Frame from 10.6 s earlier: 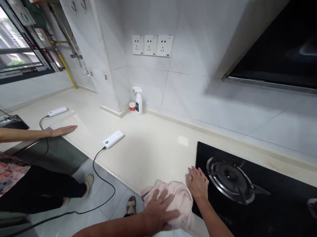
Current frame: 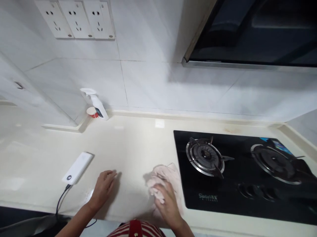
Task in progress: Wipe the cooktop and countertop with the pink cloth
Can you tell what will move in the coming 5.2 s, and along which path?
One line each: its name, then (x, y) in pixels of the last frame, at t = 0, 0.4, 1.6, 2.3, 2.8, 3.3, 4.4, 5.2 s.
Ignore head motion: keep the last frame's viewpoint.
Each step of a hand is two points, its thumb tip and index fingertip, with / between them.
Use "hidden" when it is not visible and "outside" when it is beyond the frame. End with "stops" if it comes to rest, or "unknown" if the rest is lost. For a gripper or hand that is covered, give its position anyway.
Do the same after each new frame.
pink cloth: (165, 187) (205, 191) (135, 150) (165, 136) (171, 191) hidden (166, 134) (106, 139)
left hand: (113, 179)/(117, 174) (108, 176)/(109, 170) (107, 178)/(109, 173) (106, 177)/(108, 172) (107, 177)/(108, 172) (92, 192)/(96, 186) (92, 193)/(95, 186) (90, 195)/(94, 187)
right hand: (158, 197)/(153, 188) (193, 186)/(197, 179) (126, 158)/(127, 148) (160, 140)/(163, 133) (166, 200)/(168, 188) unknown

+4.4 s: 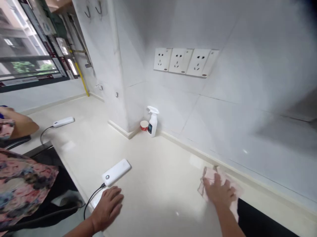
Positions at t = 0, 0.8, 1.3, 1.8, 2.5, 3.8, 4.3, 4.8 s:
pink cloth: (218, 188) (145, 151) (144, 185) (147, 195) (206, 190) (191, 223) (182, 210) (175, 199)
left hand: (118, 204)/(123, 197) (118, 205)/(123, 200) (116, 205)/(121, 197) (115, 203)/(120, 195) (117, 202)/(120, 195) (119, 201)/(122, 196) (109, 192)/(108, 182) (117, 183)/(114, 173)
right hand: (205, 177)/(215, 175) (137, 155)/(136, 146) (132, 194)/(132, 179) (143, 205)/(137, 189) (193, 182)/(200, 177) (177, 222)/(184, 209) unknown

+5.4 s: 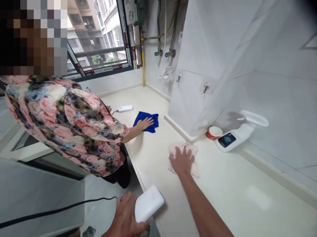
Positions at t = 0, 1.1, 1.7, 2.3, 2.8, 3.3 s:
pink cloth: (183, 159) outside outside outside hidden hidden
white power bank with black cable: (147, 205) (187, 214) (192, 213) (188, 210) stops
left hand: (140, 222)/(141, 203) (179, 223)/(177, 202) (185, 223)/(183, 200) outside outside outside
right hand: (173, 156)/(177, 149) outside outside outside unknown

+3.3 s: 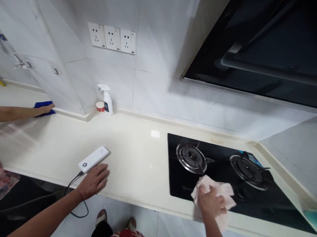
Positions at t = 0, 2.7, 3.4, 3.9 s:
pink cloth: (214, 197) hidden (154, 191) (158, 165)

